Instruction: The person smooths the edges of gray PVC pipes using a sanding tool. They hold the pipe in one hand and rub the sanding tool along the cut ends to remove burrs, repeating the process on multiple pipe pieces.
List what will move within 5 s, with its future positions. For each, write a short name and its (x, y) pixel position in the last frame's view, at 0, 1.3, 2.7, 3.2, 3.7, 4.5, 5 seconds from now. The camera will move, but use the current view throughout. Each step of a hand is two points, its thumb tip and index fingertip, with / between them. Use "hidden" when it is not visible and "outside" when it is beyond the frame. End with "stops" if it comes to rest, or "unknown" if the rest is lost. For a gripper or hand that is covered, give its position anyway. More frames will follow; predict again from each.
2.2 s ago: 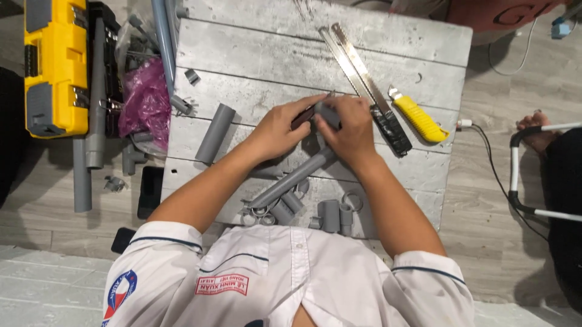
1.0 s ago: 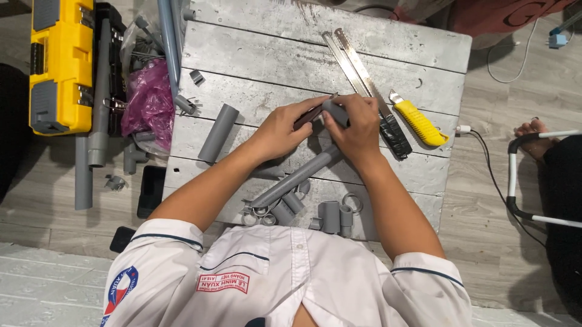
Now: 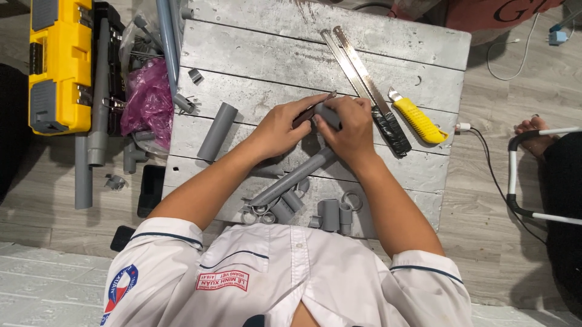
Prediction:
short gray PVC pipe piece: (331, 117) (330, 117) (330, 117) (324, 121) (329, 116) (330, 116) (355, 100)
left hand: (306, 120)/(327, 93) (307, 120)/(326, 93) (307, 120)/(326, 93) (306, 119)/(326, 91) (305, 119)/(326, 90) (305, 120)/(327, 92) (303, 114)/(319, 82)
right hand: (316, 115)/(326, 106) (316, 116)/(324, 105) (317, 116)/(325, 104) (311, 121)/(317, 109) (316, 117)/(322, 104) (317, 117)/(323, 105) (345, 97)/(347, 93)

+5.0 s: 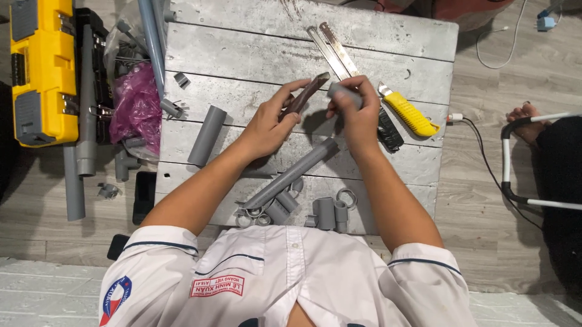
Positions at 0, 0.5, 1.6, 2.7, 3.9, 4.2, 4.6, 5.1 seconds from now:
brown sanding strip: (291, 110) (292, 108) (289, 111) (292, 108) (289, 123) stops
short gray PVC pipe piece: (346, 96) (350, 94) (326, 107) (318, 112) (323, 113) (323, 112) (320, 115) (328, 108)
left hand: (294, 112)/(309, 80) (297, 108)/(308, 84) (297, 110)/(311, 87) (293, 111)/(309, 90) (294, 114)/(315, 95) stops
right hand: (336, 94)/(338, 89) (355, 79)/(344, 83) (309, 112)/(331, 98) (308, 115)/(317, 100) (319, 112)/(321, 99) (311, 117)/(325, 102) (310, 117)/(319, 101) (320, 110)/(327, 93)

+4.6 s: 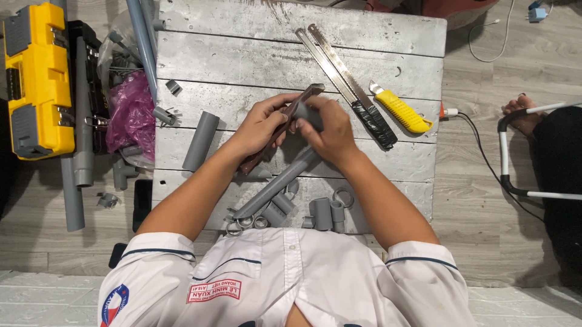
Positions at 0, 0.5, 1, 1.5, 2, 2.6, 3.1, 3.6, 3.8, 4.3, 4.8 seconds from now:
left hand: (284, 118)/(303, 97) (285, 117)/(305, 97) (285, 118)/(303, 97) (287, 114)/(302, 97) stops
right hand: (301, 120)/(309, 104) (310, 112)/(316, 96) (299, 120)/(307, 104) (294, 126)/(299, 108) (297, 119)/(301, 104) (292, 125)/(303, 111) (294, 122)/(300, 109) (290, 127)/(302, 114) (294, 122)/(303, 109) (296, 119)/(306, 106) (307, 111)/(311, 104)

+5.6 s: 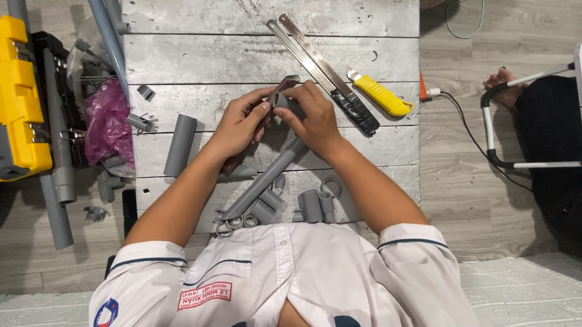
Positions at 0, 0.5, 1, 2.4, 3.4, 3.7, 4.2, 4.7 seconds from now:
right hand: (276, 109)/(284, 95) (279, 109)/(289, 96) (281, 108)/(291, 101) (274, 113)/(285, 104) (271, 119)/(274, 103) (280, 110)/(282, 98) (270, 123)/(278, 108) (267, 122)/(275, 105)

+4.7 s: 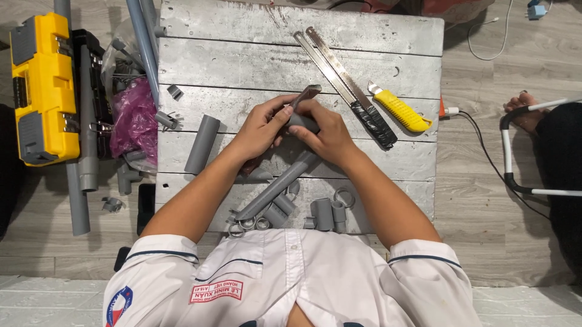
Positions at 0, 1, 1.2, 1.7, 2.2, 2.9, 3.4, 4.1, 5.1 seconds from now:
right hand: (288, 128)/(297, 113) (307, 108)/(308, 111) (290, 132)/(304, 114) (293, 126)/(297, 114) (307, 114)/(307, 105) (297, 121)/(308, 109) (297, 122)/(304, 106) (296, 118)/(303, 108) (295, 123)/(297, 112)

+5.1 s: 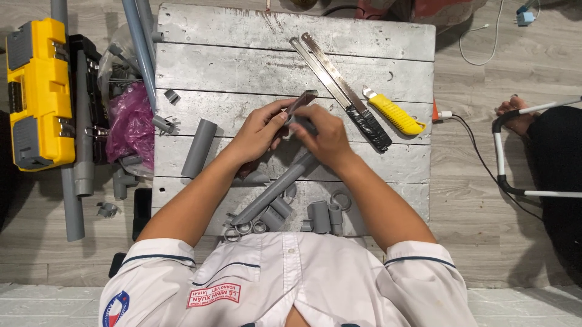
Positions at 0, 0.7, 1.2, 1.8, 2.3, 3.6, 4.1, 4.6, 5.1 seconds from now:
left hand: (282, 112)/(297, 104) (282, 114)/(296, 101) (282, 115)/(296, 102) (289, 115)/(297, 101) (294, 124)/(296, 99) (292, 120)/(294, 98) (291, 117)/(294, 96) (282, 111)/(296, 97) (282, 113)/(295, 98)
right hand: (291, 127)/(293, 116) (301, 116)/(304, 108) (285, 133)/(296, 117) (293, 126)/(305, 112) (290, 132)/(298, 117) (290, 129)/(299, 117) stops

